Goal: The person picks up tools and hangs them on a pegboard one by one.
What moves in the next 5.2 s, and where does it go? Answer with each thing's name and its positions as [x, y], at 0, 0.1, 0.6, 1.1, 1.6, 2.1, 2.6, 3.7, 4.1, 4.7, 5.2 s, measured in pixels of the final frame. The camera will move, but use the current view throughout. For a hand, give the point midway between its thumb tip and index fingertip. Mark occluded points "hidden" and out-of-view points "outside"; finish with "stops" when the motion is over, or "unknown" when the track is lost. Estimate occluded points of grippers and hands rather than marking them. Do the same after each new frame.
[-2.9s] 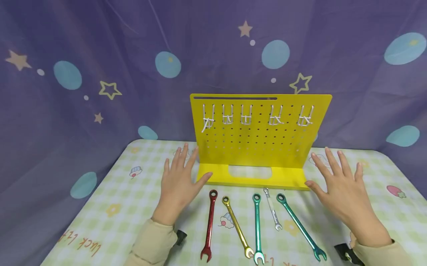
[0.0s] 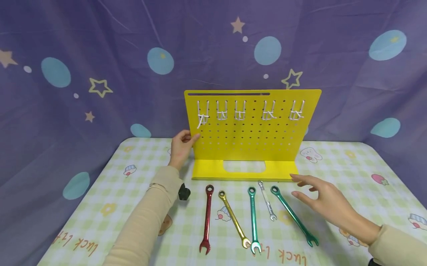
green ratchet wrench: [294, 216] [294, 216] [294, 216] [294, 215] [298, 213] [299, 197] [302, 179] [310, 148] [306, 140] [302, 141] [299, 139]
right hand: [286, 184] [286, 187] [285, 204] [282, 210] [287, 212] [288, 196] [292, 178] [303, 146] [299, 138] [296, 139] [292, 137]

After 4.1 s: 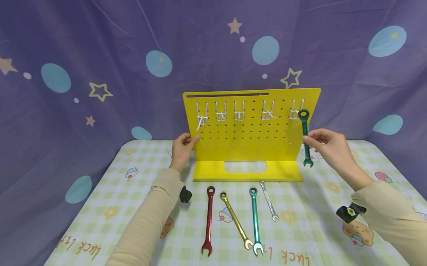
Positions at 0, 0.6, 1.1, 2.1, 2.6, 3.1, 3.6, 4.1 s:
green ratchet wrench: [306, 139] [302, 140] [299, 138] [290, 131] stops
right hand: [299, 138] [296, 139] [293, 136] [290, 138] [283, 157] [269, 177] [261, 193] [260, 195]

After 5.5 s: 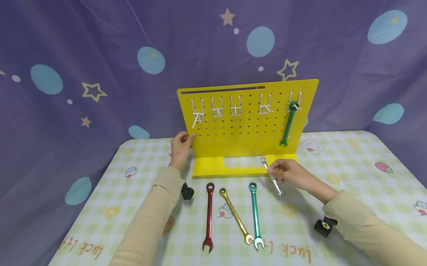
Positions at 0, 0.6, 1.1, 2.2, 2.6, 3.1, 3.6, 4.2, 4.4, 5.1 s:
small silver wrench: [272, 177] [274, 162] [275, 146] [275, 131] [273, 129] [269, 125] [267, 125] [263, 122] stops
right hand: [263, 172] [266, 156] [268, 139] [267, 123] [265, 121] [262, 118] [261, 118] [269, 124] [275, 126] [297, 124]

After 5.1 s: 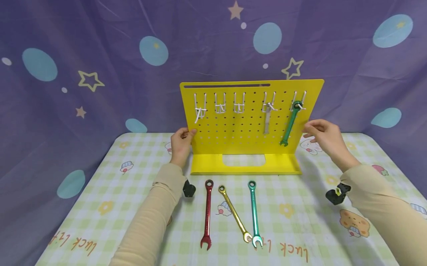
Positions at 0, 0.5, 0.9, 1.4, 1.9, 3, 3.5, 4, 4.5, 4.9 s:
green ratchet wrench: [254, 214] [254, 214] [254, 214] [254, 214] [254, 214] [254, 214] [254, 214] [257, 213] [256, 206] [255, 204]
left hand: [189, 130] [189, 129] [190, 130] [189, 133] [186, 134] [244, 200] [249, 204] [250, 202] [252, 198] [252, 198]

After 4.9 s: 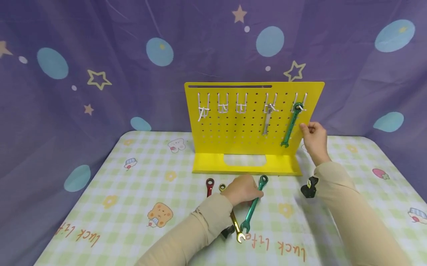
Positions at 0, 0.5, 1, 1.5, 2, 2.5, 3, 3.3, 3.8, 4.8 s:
green ratchet wrench: [255, 202] [258, 185] [259, 172] [246, 149] [237, 136] [237, 132] [238, 130] [238, 127] [238, 126] [240, 124]
left hand: [252, 197] [259, 179] [259, 164] [245, 143] [236, 129] [236, 125] [236, 122] [236, 121] [234, 122] [223, 180]

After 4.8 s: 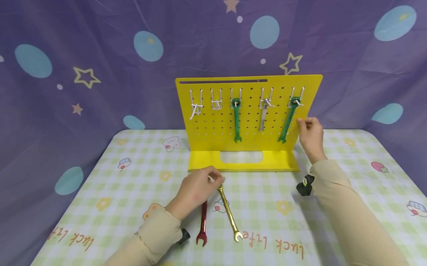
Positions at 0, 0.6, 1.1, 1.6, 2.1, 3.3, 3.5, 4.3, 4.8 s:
gold ratchet wrench: [228, 211] [228, 211] [230, 210] [227, 209] [222, 204] [223, 184] [222, 177] [220, 145] [219, 137]
left hand: [218, 179] [217, 197] [223, 199] [222, 198] [222, 199] [222, 181] [221, 173] [218, 143] [216, 134]

